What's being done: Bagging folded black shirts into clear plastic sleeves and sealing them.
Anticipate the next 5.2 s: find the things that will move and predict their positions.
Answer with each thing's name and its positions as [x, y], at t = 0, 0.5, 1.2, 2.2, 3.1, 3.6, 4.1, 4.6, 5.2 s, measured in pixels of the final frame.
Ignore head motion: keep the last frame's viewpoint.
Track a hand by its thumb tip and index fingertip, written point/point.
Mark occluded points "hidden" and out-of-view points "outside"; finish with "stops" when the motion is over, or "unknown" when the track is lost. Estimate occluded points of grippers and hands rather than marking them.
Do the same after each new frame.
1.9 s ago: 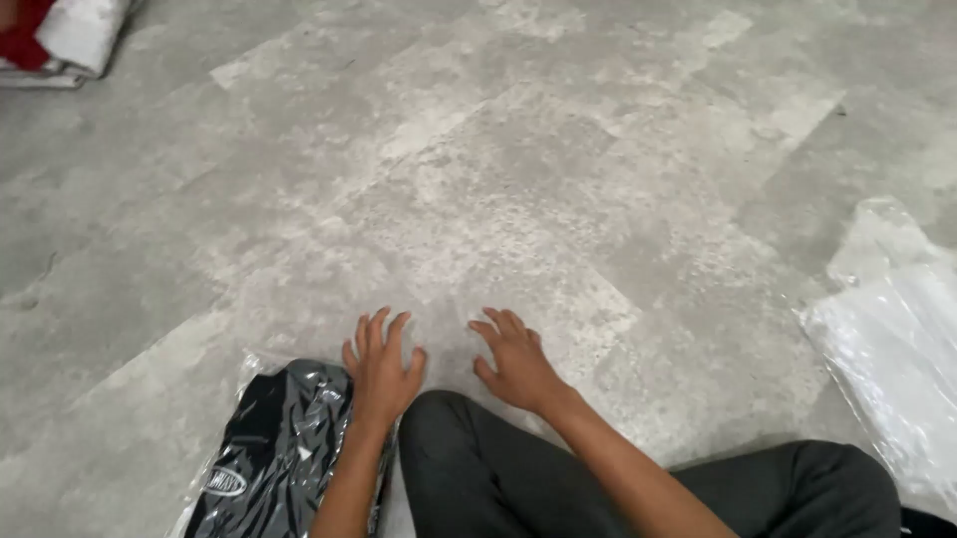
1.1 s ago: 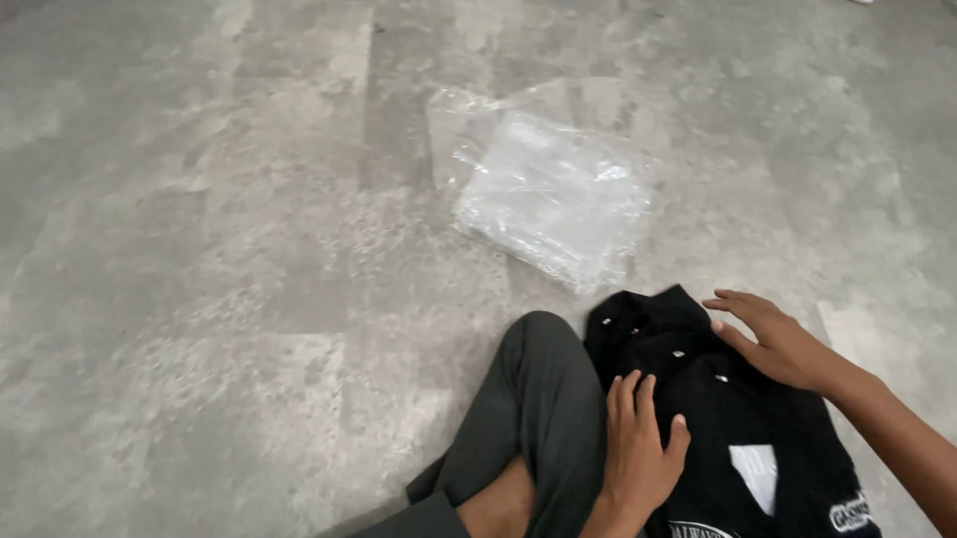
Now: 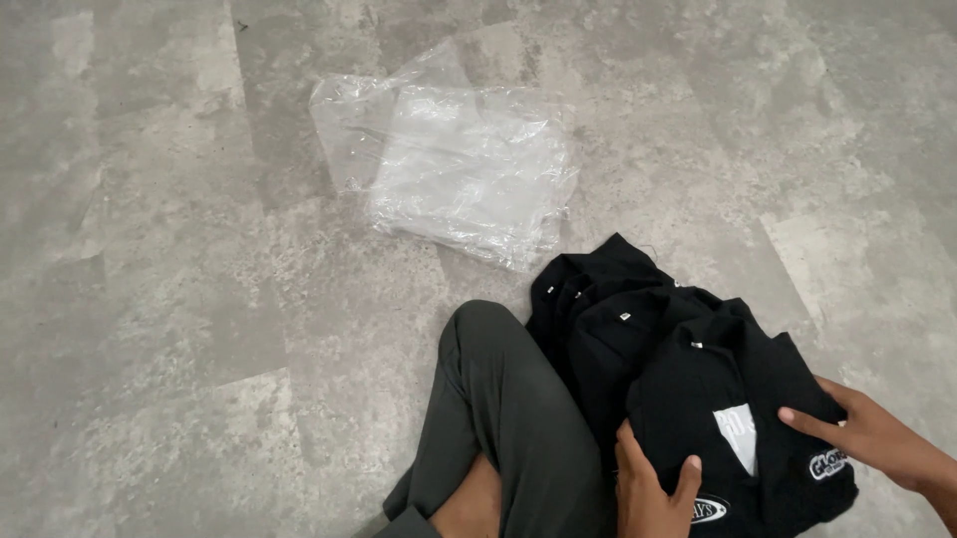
folded black shirt with white logos: [739, 436] [737, 437] [713, 413] [552, 347] [193, 532] [223, 507] stops
clear plastic sleeve: [401, 142] [401, 142] [401, 142] [401, 142] [401, 142] [401, 142] [401, 142] [404, 188] [242, 393]
left hand: [691, 463]/[635, 423] [683, 468]/[629, 435] [655, 418]/[591, 379] [491, 342]/[407, 319] outside [225, 520]/[154, 528] [291, 411]/[262, 388] [399, 289]/[387, 264] [162, 477]/[130, 471]
right hand: [781, 414]/[793, 387] [806, 424]/[817, 393] [770, 382]/[763, 342] [596, 284]/[591, 257] [195, 499]/[187, 441] [222, 498]/[203, 439] [307, 331]/[283, 312] [349, 260]/[334, 235] [166, 509]/[151, 514]

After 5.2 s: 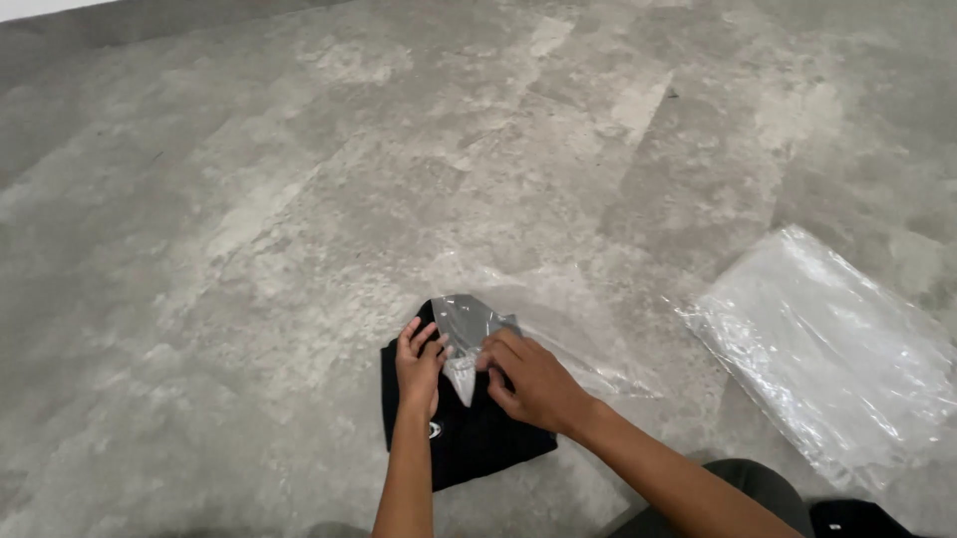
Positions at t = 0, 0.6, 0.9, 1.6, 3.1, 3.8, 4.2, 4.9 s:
folded black shirt with white logos: [464, 403] [464, 403] [464, 403] [464, 403] [447, 408] [466, 393] [471, 299] [514, 341]
clear plastic sleeve: [535, 332] [380, 319] [320, 344] [311, 366] [304, 371] [320, 380] [314, 375] [304, 384]
left hand: [439, 343]/[418, 321] [346, 365]/[351, 378] [296, 391]/[316, 404] [280, 411]/[303, 426] [389, 411]/[351, 393] [383, 410]/[361, 399] [380, 427]/[356, 402] [398, 398]/[380, 373]
right hand: [492, 375]/[486, 370] [367, 253]/[363, 226] [385, 270]/[404, 244] [408, 383]/[419, 391] [450, 368]/[487, 342] [473, 366]/[500, 329] [503, 313]/[508, 290] [584, 331]/[584, 342]

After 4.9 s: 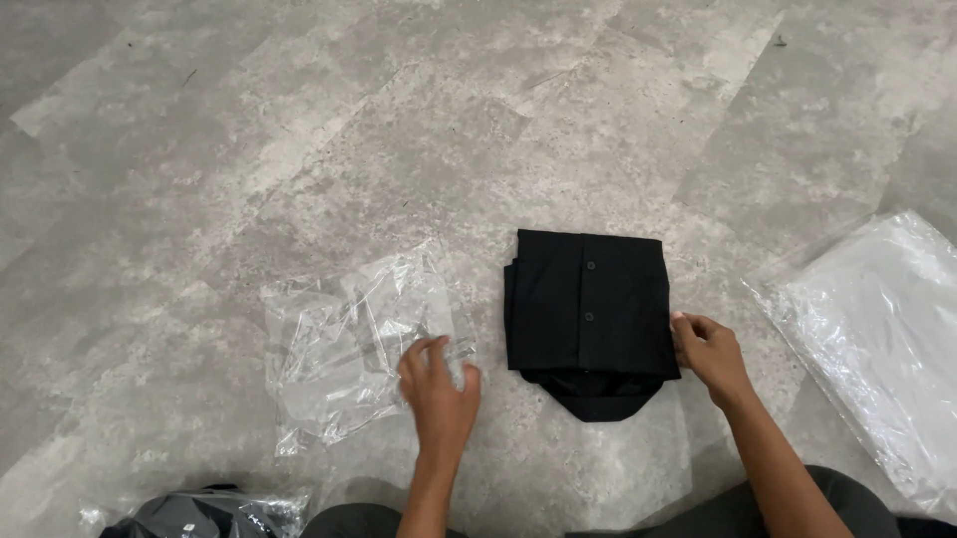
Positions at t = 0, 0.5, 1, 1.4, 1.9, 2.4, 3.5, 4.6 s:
folded black shirt with white logos: [589, 317] [592, 318] [583, 309] [579, 324] [569, 376] [566, 381] [526, 374] [489, 337]
clear plastic sleeve: [366, 344] [366, 344] [366, 344] [367, 354] [397, 315] [399, 309] [384, 312] [429, 285]
left hand: [469, 369]/[451, 340] [547, 325]/[520, 306] [567, 311]/[551, 311] [448, 380]/[428, 358] [452, 397]/[440, 375] [437, 380]/[439, 369] [445, 381]/[452, 364] [483, 382]/[426, 379]
right hand: [677, 316]/[670, 326] [619, 325]/[637, 305] [560, 362]/[612, 304] [578, 366]/[607, 313] [584, 421]/[594, 332] [585, 431]/[586, 336] [554, 410]/[550, 331] [514, 379]/[521, 328]

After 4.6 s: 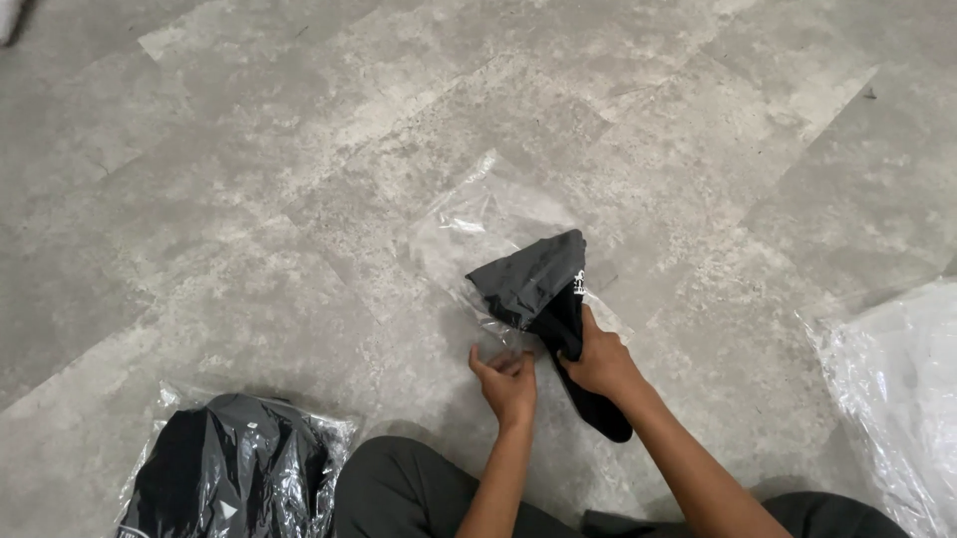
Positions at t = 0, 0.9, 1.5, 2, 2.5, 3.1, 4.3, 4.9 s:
folded black shirt with white logos: [550, 311] [533, 298] [507, 265] [482, 240] [490, 259] [473, 253] [493, 254] [555, 271]
clear plastic sleeve: [501, 254] [492, 256] [500, 257] [491, 251] [496, 266] [478, 263] [495, 257] [555, 276]
left hand: [532, 355]/[475, 344] [527, 342]/[496, 320] [520, 361]/[489, 328] [516, 366]/[486, 334] [506, 374]/[472, 348] [503, 378]/[473, 351] [582, 312]/[585, 313] [520, 365]/[531, 330]
right hand: [566, 355]/[578, 312] [555, 348]/[561, 311] [534, 319]/[532, 282] [522, 296]/[516, 238] [483, 286]/[508, 233] [446, 306]/[454, 232] [482, 301]/[496, 246] [568, 351]/[581, 299]

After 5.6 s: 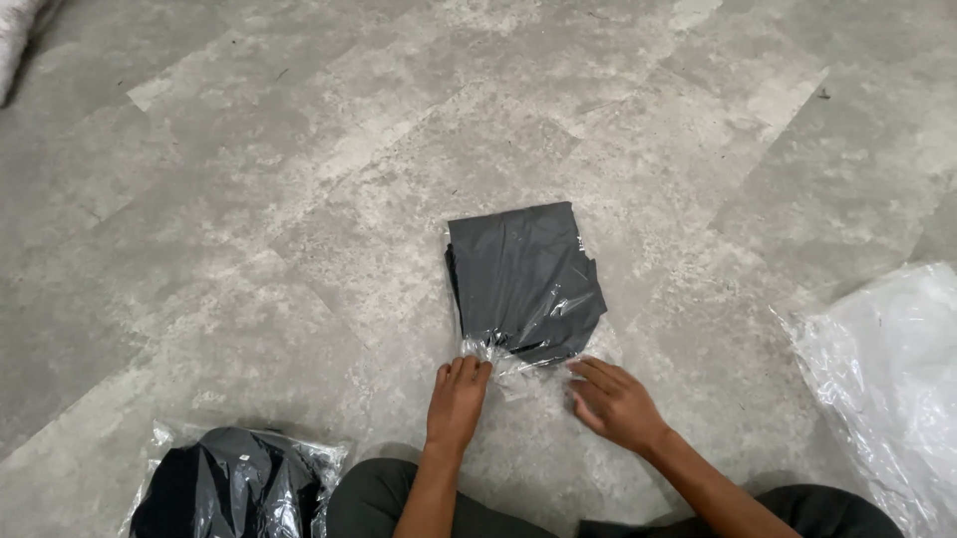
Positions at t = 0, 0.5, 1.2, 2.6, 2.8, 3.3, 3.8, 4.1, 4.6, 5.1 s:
left hand: [480, 387]/[487, 367] [479, 390]/[488, 383] [490, 401]/[493, 397] [472, 361]/[448, 364] [470, 363]/[443, 365] [463, 366]/[439, 366] [478, 319]/[462, 297] [549, 338]/[541, 287] stops
right hand: [575, 397]/[571, 382] [594, 367]/[593, 368] [594, 376]/[602, 376] [605, 352]/[620, 348] [611, 349]/[621, 341] [624, 345]/[638, 340] [606, 312]/[605, 294] [553, 337]/[545, 286] [549, 339]/[540, 287] [550, 293]/[546, 290]

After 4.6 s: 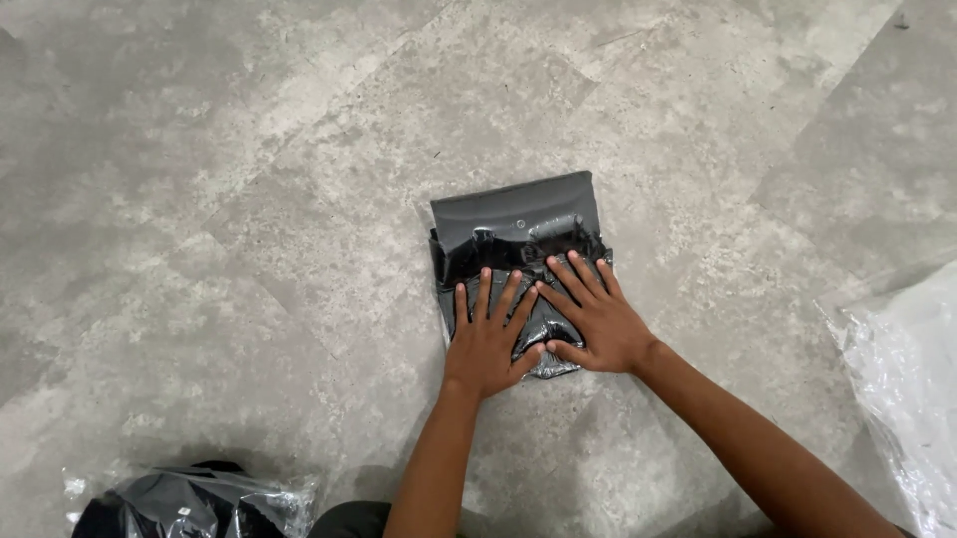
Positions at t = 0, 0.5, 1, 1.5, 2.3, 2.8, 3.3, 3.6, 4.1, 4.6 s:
folded black shirt with white logos: [520, 269] [520, 269] [522, 284] [529, 308] [571, 395] [567, 395] [567, 395] [578, 408] [491, 461] outside
clear plastic sleeve: [520, 273] [520, 273] [522, 287] [528, 311] [568, 392] [563, 390] [563, 390] [576, 403] [490, 457] outside
left hand: [543, 347]/[536, 289] [543, 344]/[534, 288] [551, 354]/[536, 297] [562, 385]/[559, 355] [457, 400]/[444, 356] [549, 395]/[534, 351] [526, 414]/[502, 367] [511, 406]/[471, 391] [399, 452]/[401, 452] outside
right hand: [547, 347]/[538, 286] [550, 293]/[544, 285] [528, 237]/[527, 194] [563, 307]/[555, 273] [592, 483]/[592, 441] [580, 394]/[589, 346] [603, 398]/[615, 349] [633, 393]/[676, 375] [567, 439]/[572, 409] outside/[299, 535]

